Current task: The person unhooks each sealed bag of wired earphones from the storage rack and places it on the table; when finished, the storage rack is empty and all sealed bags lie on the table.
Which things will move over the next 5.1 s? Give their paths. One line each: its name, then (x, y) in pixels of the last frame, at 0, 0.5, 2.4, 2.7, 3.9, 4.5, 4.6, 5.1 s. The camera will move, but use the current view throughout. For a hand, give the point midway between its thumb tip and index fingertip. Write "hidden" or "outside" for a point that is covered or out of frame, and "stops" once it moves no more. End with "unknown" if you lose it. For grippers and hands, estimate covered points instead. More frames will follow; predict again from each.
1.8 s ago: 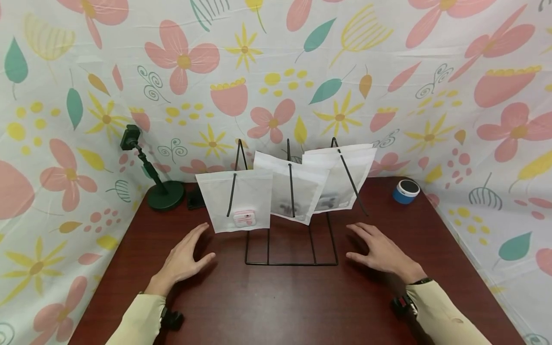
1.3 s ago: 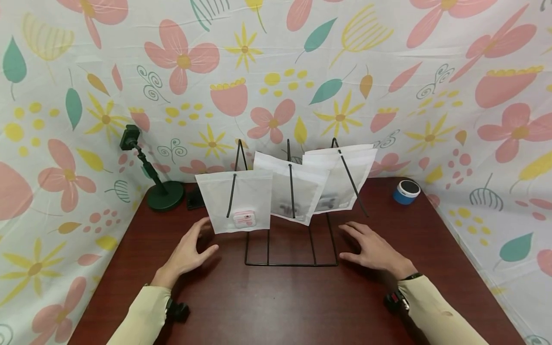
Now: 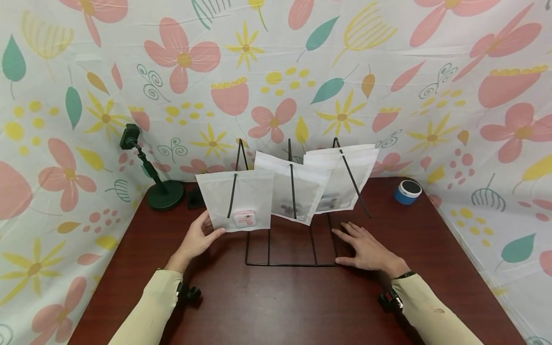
white bag with pink earphones: (237, 202) (237, 202) (237, 217) (236, 220) (232, 235) (230, 239) (230, 240) (231, 245)
left hand: (232, 219) (234, 220) (233, 235) (232, 238) (228, 250) (227, 254) (227, 255) (228, 259)

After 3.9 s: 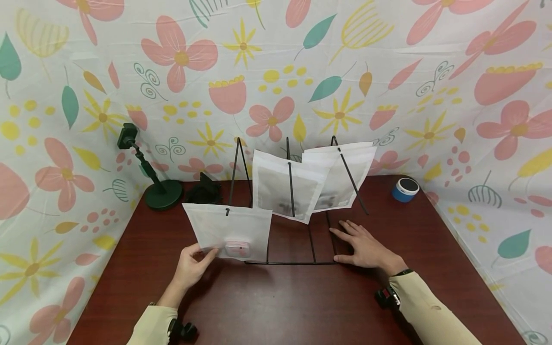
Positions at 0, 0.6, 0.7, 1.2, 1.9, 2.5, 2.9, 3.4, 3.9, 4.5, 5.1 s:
white bag with pink earphones: (230, 234) (229, 238) (229, 239) (230, 244) (219, 252) (210, 249) (207, 245) (210, 237) (212, 234) stops
left hand: (227, 249) (226, 253) (226, 253) (227, 257) (217, 264) (204, 264) (199, 264) (199, 259) stops

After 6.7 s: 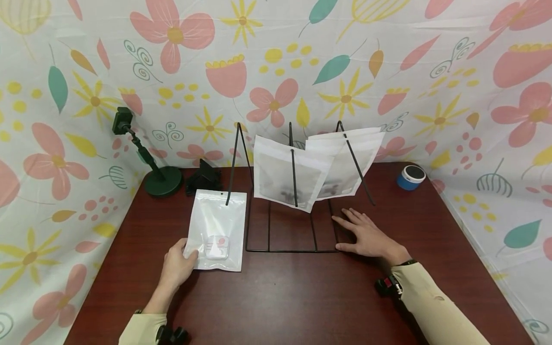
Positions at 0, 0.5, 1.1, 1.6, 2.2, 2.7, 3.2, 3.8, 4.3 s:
white bag with pink earphones: (216, 230) (218, 235) (218, 239) (217, 241) (215, 241) (215, 241) (220, 240) stops
left hand: (203, 246) (204, 251) (202, 254) (199, 255) (199, 255) (197, 256) (200, 249) (217, 227) (230, 214)

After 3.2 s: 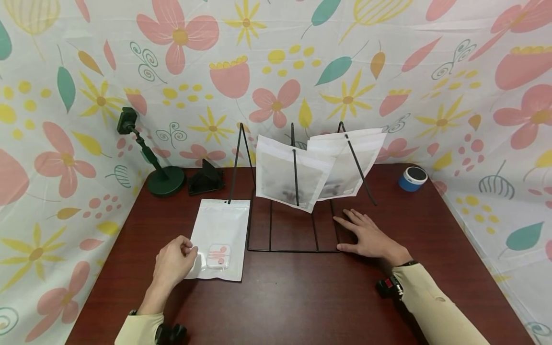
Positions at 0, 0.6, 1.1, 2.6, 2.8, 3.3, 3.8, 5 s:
left hand: (202, 248) (219, 226) (232, 214) (259, 181) (262, 179) (271, 177) (279, 178) (281, 190)

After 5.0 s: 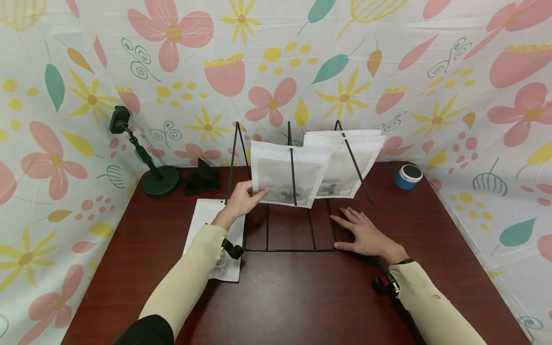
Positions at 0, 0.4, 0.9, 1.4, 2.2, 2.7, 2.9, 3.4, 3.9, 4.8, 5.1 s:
white bag with black earphones: (290, 175) (290, 176) (289, 182) (289, 189) (291, 205) (292, 208) (292, 211) (294, 217) (294, 223) (295, 230) (288, 235)
left hand: (278, 189) (279, 191) (280, 197) (279, 202) (280, 215) (281, 220) (281, 222) (282, 229) (282, 233) (282, 239) (275, 244)

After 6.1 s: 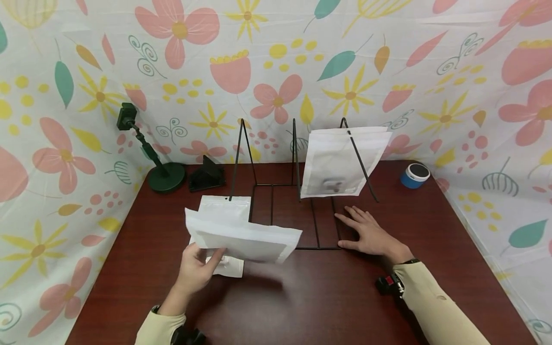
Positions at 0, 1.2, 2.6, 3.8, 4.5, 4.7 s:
white bag with black earphones: (243, 239) (167, 231) (141, 233) (151, 234) stops
left hand: (235, 246) (157, 243) (120, 245) (132, 237) stops

